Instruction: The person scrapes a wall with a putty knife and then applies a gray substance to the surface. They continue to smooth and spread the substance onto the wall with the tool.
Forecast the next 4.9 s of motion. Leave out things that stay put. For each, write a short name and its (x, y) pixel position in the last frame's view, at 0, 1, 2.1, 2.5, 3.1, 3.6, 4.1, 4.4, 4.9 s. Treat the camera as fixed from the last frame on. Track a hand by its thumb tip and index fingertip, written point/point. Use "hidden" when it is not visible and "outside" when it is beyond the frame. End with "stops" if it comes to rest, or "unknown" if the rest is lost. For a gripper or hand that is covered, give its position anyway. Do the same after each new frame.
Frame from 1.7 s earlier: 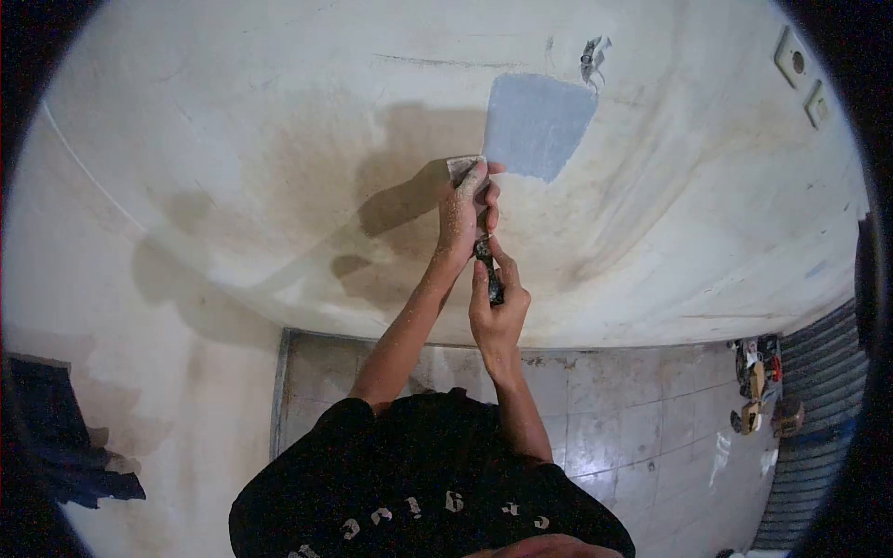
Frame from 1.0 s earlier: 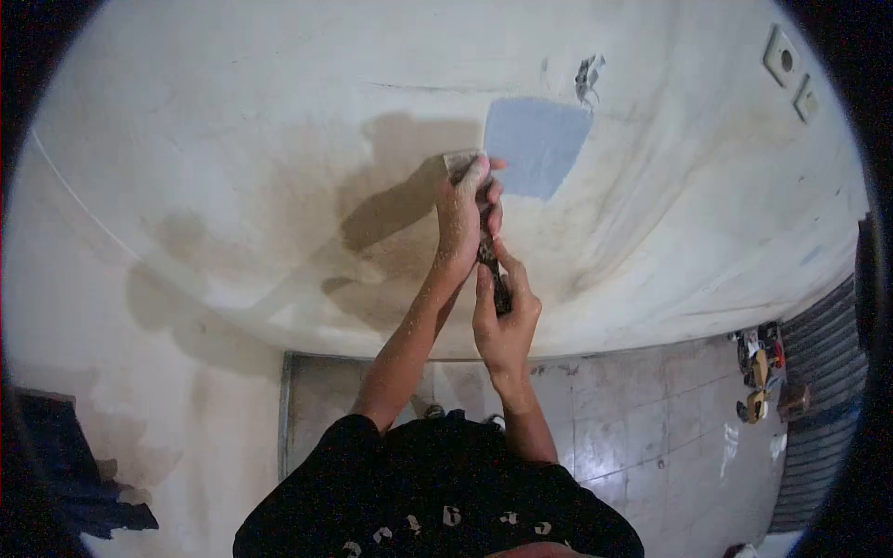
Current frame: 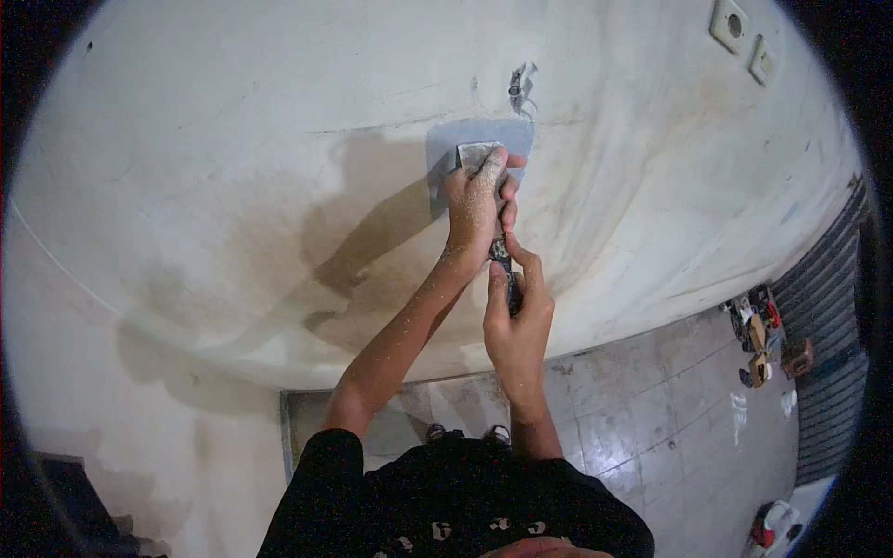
metal putty knife with black handle: (497, 227) (564, 442) (517, 276) (512, 279) (516, 273) (521, 259) (523, 267) (529, 261) (536, 249)
left hand: (505, 141)/(521, 159) (387, 488)/(379, 488) (511, 223)/(519, 225) (510, 223)/(521, 231) (516, 213)/(527, 228) (521, 201)/(532, 219) (523, 202)/(532, 218) (528, 188)/(537, 205) (534, 175)/(544, 191)
right hand: (499, 264)/(508, 234) (562, 446)/(565, 453) (523, 310)/(528, 285) (511, 309)/(517, 287) (510, 305)/(519, 282) (515, 296)/(523, 276) (522, 296)/(530, 274) (531, 284)/(538, 261) (535, 280)/(545, 256)

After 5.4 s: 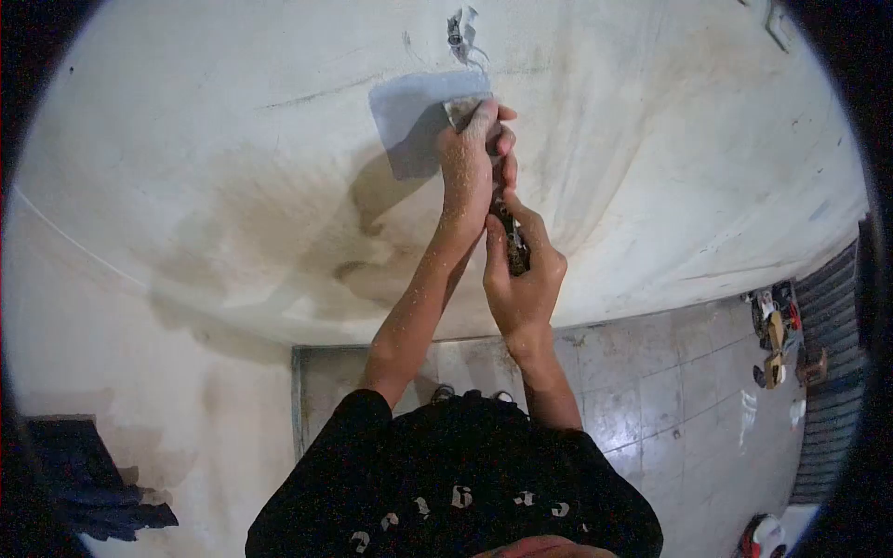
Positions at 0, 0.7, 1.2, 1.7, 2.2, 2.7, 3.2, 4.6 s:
metal putty knife with black handle: (497, 186) (499, 179) (495, 259) (480, 294) (469, 318) (429, 240) (438, 237) (434, 232)
left hand: (491, 112)/(506, 129) (493, 101)/(509, 120) (485, 229)/(486, 244) (373, 470)/(367, 476) (408, 338)/(421, 336) (371, 219)/(401, 202) (423, 185)/(449, 190) (428, 168)/(441, 186)
right hand: (496, 228)/(508, 202) (498, 222)/(508, 196) (505, 294)/(515, 272) (580, 449)/(581, 447) (488, 330)/(494, 330) (448, 276)/(445, 246) (451, 269)/(452, 246) (444, 269)/(447, 244)

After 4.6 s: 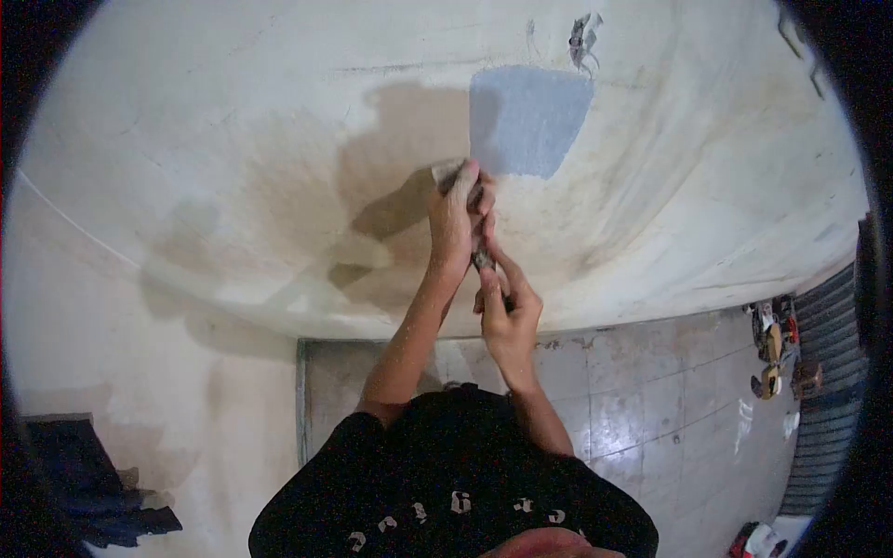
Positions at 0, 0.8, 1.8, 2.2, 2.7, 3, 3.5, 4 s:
metal putty knife with black handle: (476, 230) (481, 198) (582, 201) (598, 179) (555, 180) (535, 187) (556, 218) (535, 240)
left hand: (474, 159)/(486, 180) (476, 110)/(495, 137) (595, 114)/(604, 144) (605, 92)/(615, 122) (555, 77)/(571, 110) (532, 87)/(548, 119) (499, 168)/(515, 162) (542, 174)/(556, 197)
right hand: (485, 271)/(487, 244) (490, 240)/(495, 207) (577, 237)/(590, 203) (593, 225)/(605, 192) (552, 224)/(565, 182) (533, 228)/(547, 184) (556, 263)/(564, 236) (532, 276)/(544, 251)

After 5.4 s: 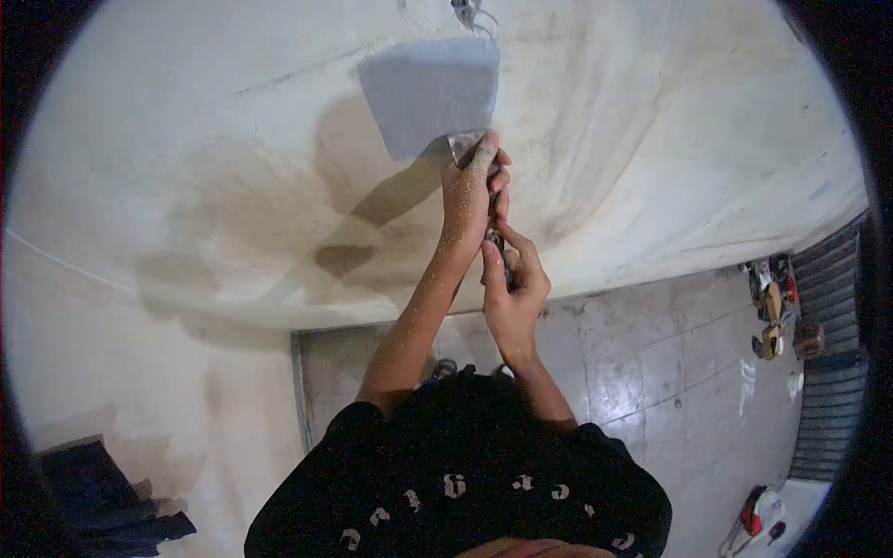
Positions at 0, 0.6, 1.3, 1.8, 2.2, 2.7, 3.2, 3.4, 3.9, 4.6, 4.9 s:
metal putty knife with black handle: (493, 212) (491, 210) (498, 198) (502, 195) (507, 170) (508, 179) (506, 178) (505, 182) (512, 175) (517, 156) (518, 143)
left hand: (494, 139)/(503, 170) (494, 130)/(502, 162) (499, 115)/(507, 148) (502, 109)/(510, 143) (507, 86)/(515, 122) (505, 96)/(515, 128) (507, 89)/(515, 119) (504, 93)/(513, 122) (508, 71)/(517, 103) (511, 67)/(521, 96) (513, 57)/(521, 88)
right hand: (489, 251)/(497, 227) (490, 246)/(497, 225) (496, 236)/(507, 213) (501, 228)/(512, 203) (504, 217)/(513, 191) (506, 222)/(516, 195) (506, 217)/(517, 189) (508, 216)/(517, 190) (517, 198)/(526, 172) stops

